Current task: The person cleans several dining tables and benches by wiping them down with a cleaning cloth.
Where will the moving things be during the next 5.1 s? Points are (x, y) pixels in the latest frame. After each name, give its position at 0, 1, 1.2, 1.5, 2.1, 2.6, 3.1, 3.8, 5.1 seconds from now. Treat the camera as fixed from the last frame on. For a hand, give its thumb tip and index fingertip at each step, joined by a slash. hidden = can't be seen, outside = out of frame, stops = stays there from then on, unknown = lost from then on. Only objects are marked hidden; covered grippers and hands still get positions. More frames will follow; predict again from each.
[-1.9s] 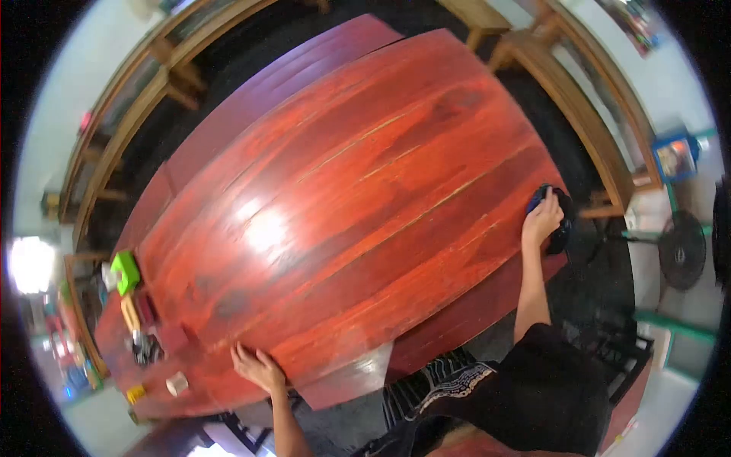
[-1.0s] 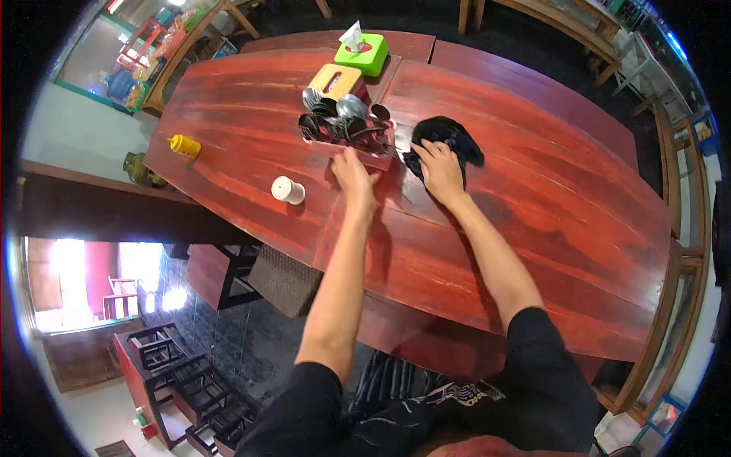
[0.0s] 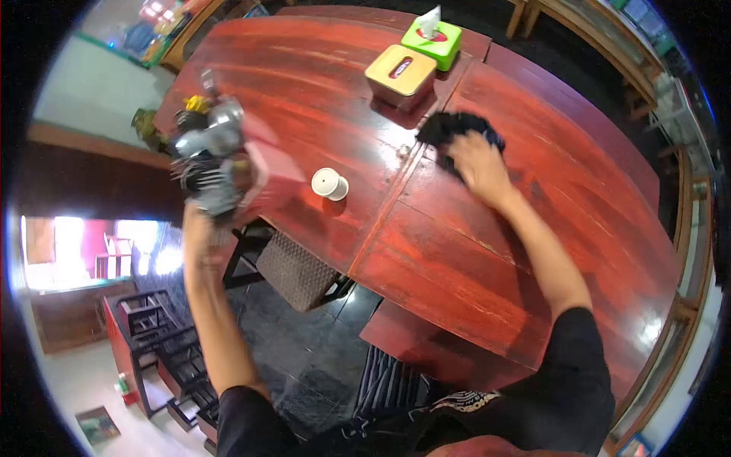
black cleaning cloth: (459, 137) (494, 171) (634, 288) (552, 320) (558, 382) (577, 426) (556, 451) (619, 431) (691, 287)
left hand: (216, 189)/(227, 181) (197, 189)/(206, 189) (210, 253)/(219, 253) (480, 320)/(479, 308) (599, 370)/(609, 357) (602, 370)/(609, 358) (618, 389)/(626, 376) (620, 389)/(626, 377) (660, 316)/(656, 314)
right hand: (462, 163)/(453, 151) (498, 203)/(496, 193) (622, 302)/(622, 296) (537, 347)/(538, 340) (548, 387)/(545, 387) (578, 422)/(579, 419) (559, 451)/(563, 446) (622, 428)/(625, 424) (692, 290)/(692, 287)

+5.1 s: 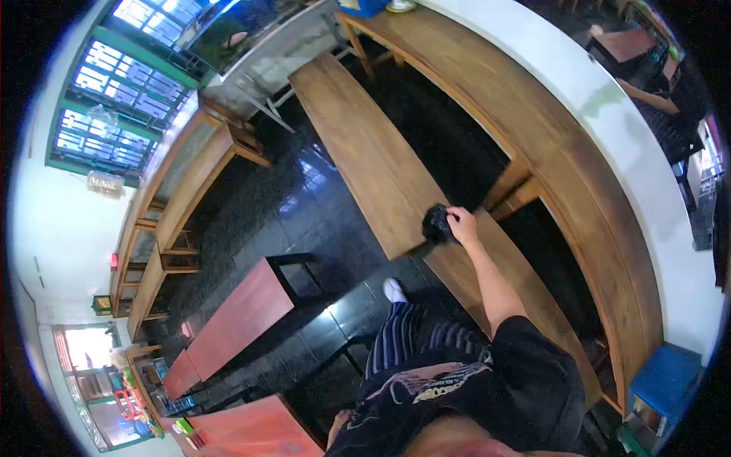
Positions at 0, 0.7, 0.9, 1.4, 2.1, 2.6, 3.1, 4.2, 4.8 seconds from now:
black cleaning cloth: (437, 224) (427, 186) (435, 179) (404, 73) (529, 78) (410, 34) (236, 167) (159, 156) (146, 180)
left hand: (350, 411)/(351, 407) (279, 296)/(283, 301) (262, 263)/(266, 267) (277, 203)/(279, 205) (286, 172)/(291, 176) (280, 208)/(284, 211) (228, 243)/(230, 246) (196, 265)/(195, 264) (158, 303)/(159, 303)
right hand: (448, 214)/(447, 209) (422, 180)/(437, 175) (430, 172)/(445, 167) (407, 68)/(414, 64) (517, 85)/(526, 81) (392, 42)/(393, 37) (233, 162)/(231, 167) (157, 153)/(157, 147) (147, 188)/(146, 185)

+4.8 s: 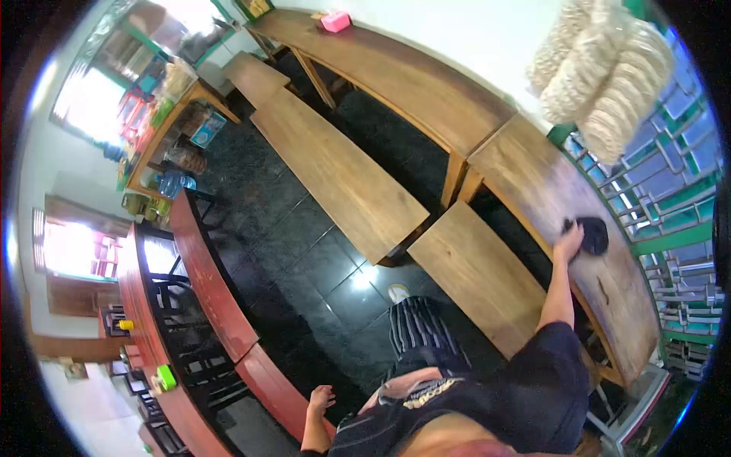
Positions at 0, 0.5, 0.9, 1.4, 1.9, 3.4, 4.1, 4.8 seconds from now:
black cleaning cloth: (588, 235) (454, 96) (427, 66) (323, 39) (386, 58) (324, 35) (345, 29) (287, 28)
left hand: (329, 385)/(331, 388) (272, 298)/(275, 301) (220, 212)/(220, 215) (315, 112)/(318, 109) (322, 113)/(322, 114) (236, 137)/(239, 137) (239, 137)/(242, 139) (237, 139)/(238, 144)
right hand: (569, 231)/(575, 221) (442, 102)/(453, 93) (416, 66)/(424, 61) (326, 46)/(324, 39) (372, 64)/(377, 60) (322, 40)/(325, 32) (346, 30)/(348, 24) (286, 35)/(285, 31)

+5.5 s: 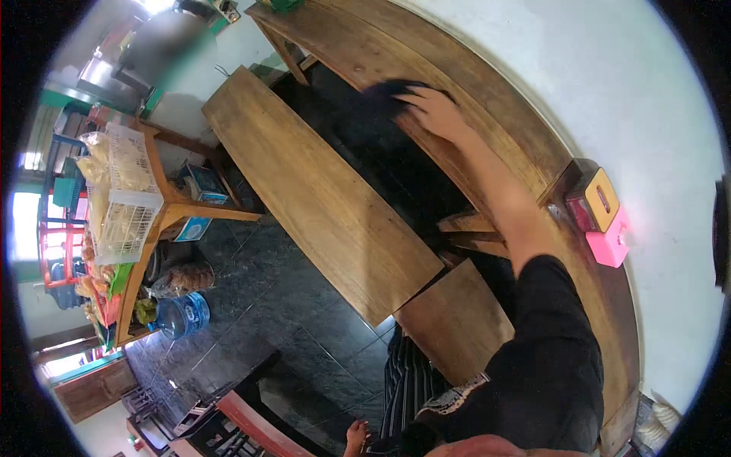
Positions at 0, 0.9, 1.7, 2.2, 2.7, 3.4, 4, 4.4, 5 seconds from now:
black cleaning cloth: (397, 99) (388, 390) outside outside outside outside outside outside outside
left hand: (366, 422)/(369, 423) outside outside outside outside outside outside outside outside
right hand: (414, 103)/(405, 90) (370, 391)/(372, 377) outside outside outside outside outside outside outside

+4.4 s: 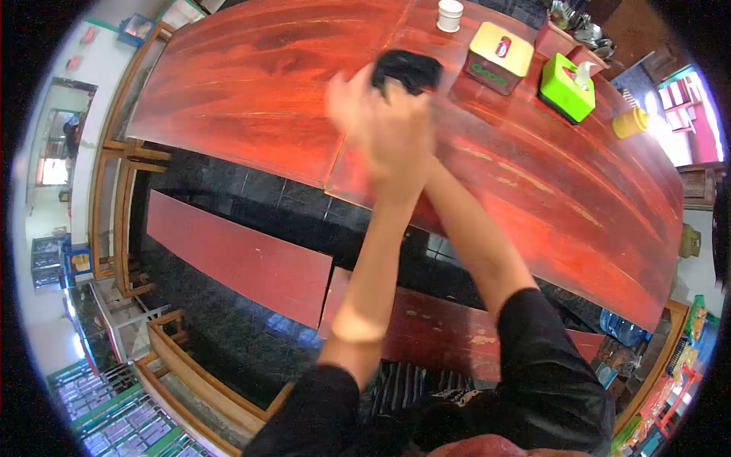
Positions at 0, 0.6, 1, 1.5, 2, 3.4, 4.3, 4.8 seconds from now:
black cleaning cloth: (407, 72) (536, 167) (487, 172) (664, 328) (670, 205) (626, 256) (340, 188) (247, 231)
long red wooden bench: (238, 258) (238, 258) (238, 258) (238, 258) (238, 258) (238, 258) (238, 258) (226, 246)
long red bench with chipped paint: (457, 337) (457, 337) (474, 342) (496, 334) (502, 324) (489, 315) stops
left hand: (421, 105)/(370, 77) (380, 297)/(375, 278) (440, 316)/(437, 293) (457, 297)/(450, 277) (462, 282)/(459, 262) (368, 397)/(366, 390) (222, 332)/(219, 324) (190, 221)/(188, 206)
right hand: (371, 112)/(375, 95) (547, 218)/(544, 200) (496, 213)/(494, 198) (663, 314)/(664, 313) (668, 227)/(668, 222) (600, 278)/(609, 267) (327, 207)/(324, 193) (241, 227)/(247, 218)

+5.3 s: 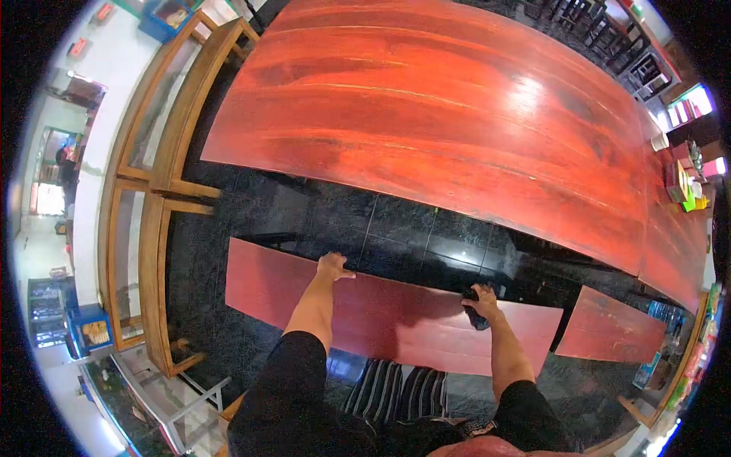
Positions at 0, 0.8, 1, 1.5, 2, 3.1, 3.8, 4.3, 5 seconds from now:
black cleaning cloth: (476, 310) (499, 271) (581, 297) (331, 127) (659, 286) (581, 443) (651, 346) (658, 343) (669, 351)
long red wooden bench: (394, 322) (405, 279) (414, 273) (414, 273) (414, 273) (414, 273) (414, 273) hidden hidden
left hand: (355, 278)/(343, 262) (367, 228)/(358, 210) (346, 271)/(341, 251) (340, 340)/(334, 321) (369, 372)/(360, 361) (668, 341)/(670, 338) (690, 314)/(698, 301) stops
right hand: (461, 304)/(472, 288) (501, 266)/(506, 255) (597, 290)/(604, 280) (329, 155)/(324, 144) (643, 315)/(645, 306) (591, 442)/(584, 444) (647, 356)/(649, 350) (663, 338)/(660, 340) (672, 351)/(668, 352)

